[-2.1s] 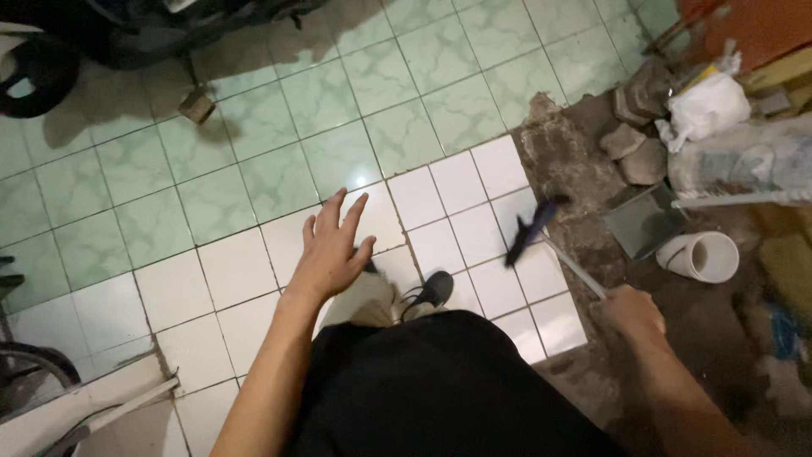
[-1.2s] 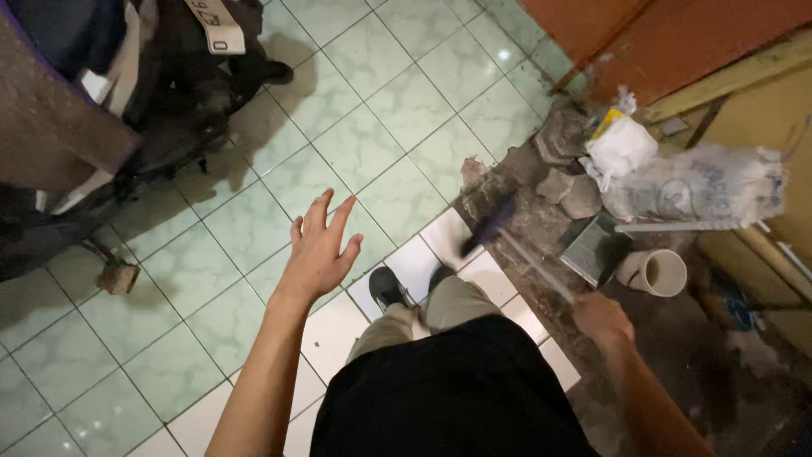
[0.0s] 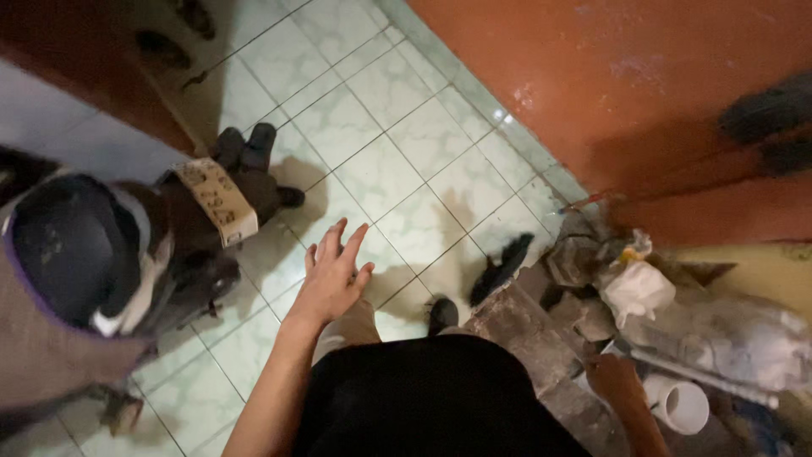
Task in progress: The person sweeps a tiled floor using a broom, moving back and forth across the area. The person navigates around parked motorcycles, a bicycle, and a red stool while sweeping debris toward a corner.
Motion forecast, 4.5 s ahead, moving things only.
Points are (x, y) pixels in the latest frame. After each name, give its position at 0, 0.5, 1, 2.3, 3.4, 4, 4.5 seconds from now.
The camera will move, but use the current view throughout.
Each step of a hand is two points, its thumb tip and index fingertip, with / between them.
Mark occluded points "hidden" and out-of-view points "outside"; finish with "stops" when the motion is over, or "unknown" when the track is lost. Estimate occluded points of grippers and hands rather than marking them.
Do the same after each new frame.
broom with purple head, black bristles and gray handle: (530, 297) (390, 196) (465, 231) outside outside outside outside
left hand: (369, 268)/(363, 227) (351, 223)/(352, 180) (331, 274)/(313, 233) outside outside outside outside
right hand: (583, 362)/(585, 366) (443, 254)/(446, 254) (540, 281)/(541, 279) outside outside outside outside

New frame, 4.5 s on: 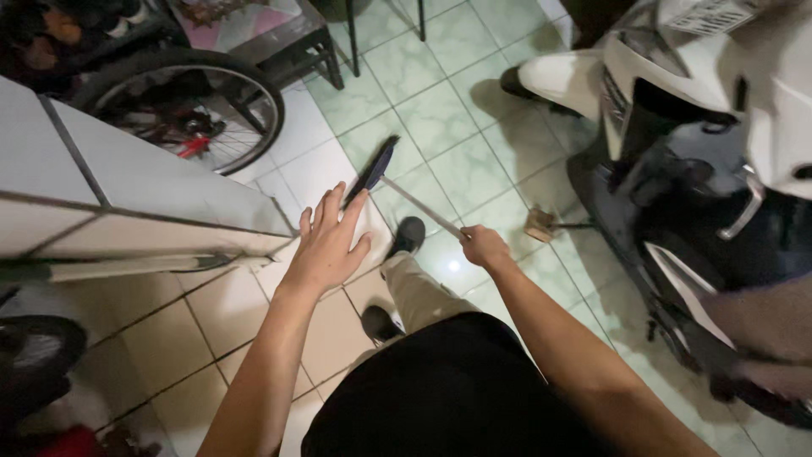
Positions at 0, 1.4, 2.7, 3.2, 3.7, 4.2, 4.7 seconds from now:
broom with purple head, black bristles and gray handle: (405, 194) (383, 128) (237, 87) (293, 129) (336, 214) (329, 209) (385, 308)
left hand: (368, 240)/(361, 194) (260, 4)/outside (174, 25)/outside (182, 77)/(179, 42) (215, 170)/(218, 132) (256, 200)/(268, 164) (263, 214)/(281, 178)
right hand: (464, 239)/(462, 231) (412, 190)/(417, 192) (305, 134)/(309, 135) (334, 173)/(343, 178) (373, 272)/(378, 269) (358, 277)/(359, 282) (392, 393)/(394, 388)

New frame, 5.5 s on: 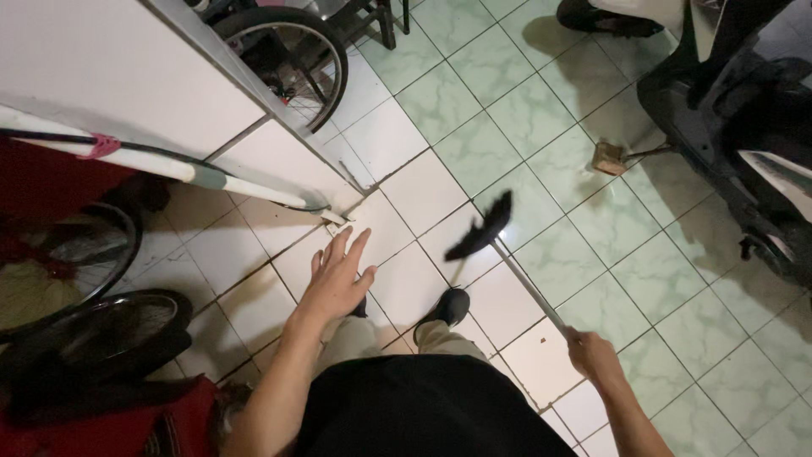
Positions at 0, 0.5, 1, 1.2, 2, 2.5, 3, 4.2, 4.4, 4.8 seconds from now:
broom with purple head, black bristles and gray handle: (514, 264) (420, 206) (447, 284) (411, 309) (305, 331) (231, 280) (312, 303) (244, 235) (233, 196) (284, 238)
left hand: (373, 271)/(365, 232) (369, 293)/(372, 244) (335, 312)/(320, 266) (307, 330)/(283, 288) (229, 403)/(191, 369) (150, 383)/(114, 344) (113, 334)/(92, 289) (126, 275)/(120, 230) (129, 280)/(123, 232) (126, 290)/(121, 240)
right hand: (567, 331)/(565, 330) (464, 265)/(466, 261) (511, 352)/(513, 344) (495, 382)/(494, 366) (382, 369)/(385, 360) (299, 317)/(298, 308) (367, 368)/(371, 359) (295, 305)/(295, 294) (280, 253)/(282, 251) (327, 305)/(330, 299)

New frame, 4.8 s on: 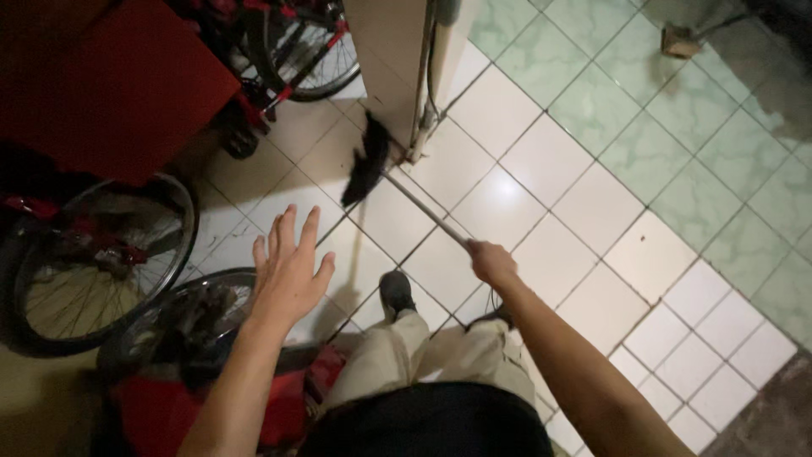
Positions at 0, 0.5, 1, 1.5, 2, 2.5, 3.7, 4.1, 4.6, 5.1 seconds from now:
broom with purple head, black bristles and gray handle: (407, 194) (551, 288) (606, 294) (683, 366) (730, 312) (700, 317) outside outside outside outside
left hand: (330, 258)/(311, 209) (443, 270)/(450, 220) (623, 310)/(637, 265) (725, 340)/(739, 292) (740, 320)/(755, 275) (779, 284)/(804, 238) outside outside outside outside
right hand: (472, 249)/(468, 245) (602, 375)/(599, 365) (633, 380)/(628, 368) (721, 456)/(709, 440) (742, 406)/(734, 391) (730, 408)/(719, 397) outside outside outside outside

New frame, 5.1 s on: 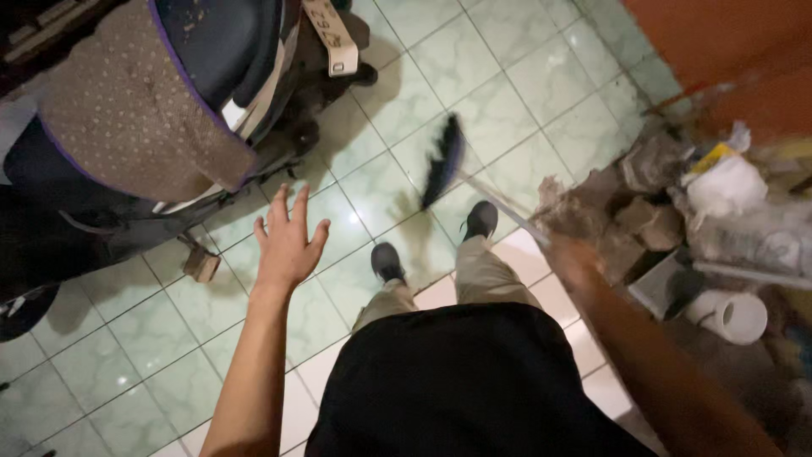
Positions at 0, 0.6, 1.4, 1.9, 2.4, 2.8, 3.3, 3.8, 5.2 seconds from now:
broom with purple head, black bristles and gray handle: (483, 192) (524, 173) (563, 114) (493, 67) (519, 56) (552, 38) (553, 125) outside (517, 107)
left hand: (327, 225)/(304, 188) (422, 157)/(397, 118) (435, 126)/(406, 98) (454, 142)/(415, 124) (541, 175)/(493, 177) (607, 161)/(558, 180) (662, 145)/(620, 178) (696, 137)/(654, 176) (670, 143)/(638, 183)
right hand: (553, 263)/(552, 259) (580, 234)/(577, 225) (637, 149)/(632, 145) (583, 86)/(587, 89) (609, 43)/(611, 49) (618, 11)/(618, 10) (607, 39)/(593, 53) outside (544, 56)/(543, 54)

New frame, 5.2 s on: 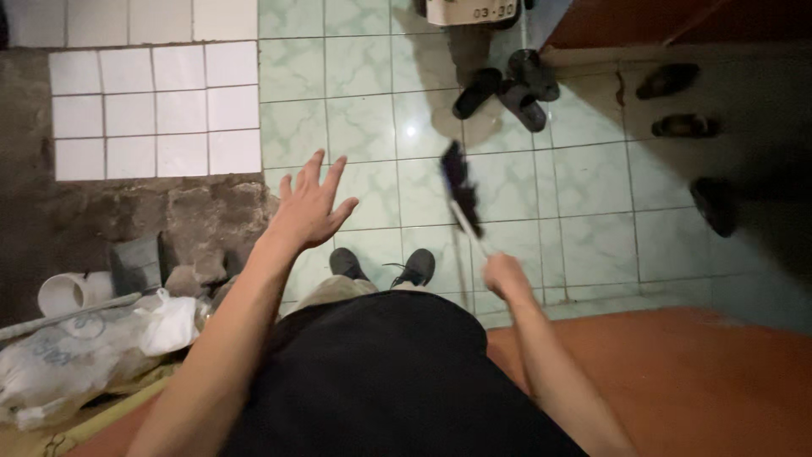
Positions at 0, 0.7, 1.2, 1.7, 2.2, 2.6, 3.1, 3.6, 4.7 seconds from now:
broom with purple head, black bristles and gray handle: (464, 223) (517, 235) (353, 213) (402, 124) (286, 137) (194, 91) (258, 25) outside outside
left hand: (353, 202)/(339, 157) (298, 220)/(279, 178) (274, 192)/(254, 148) (177, 178)/(143, 141) (122, 121)/(87, 81) (97, 74)/(66, 37) outside outside outside
right hand: (491, 267)/(493, 272) (548, 296)/(549, 295) (406, 245)/(407, 242) (453, 168)/(459, 170) (331, 162)/(339, 163) (268, 114)/(281, 121) (310, 49)/(320, 58) outside outside

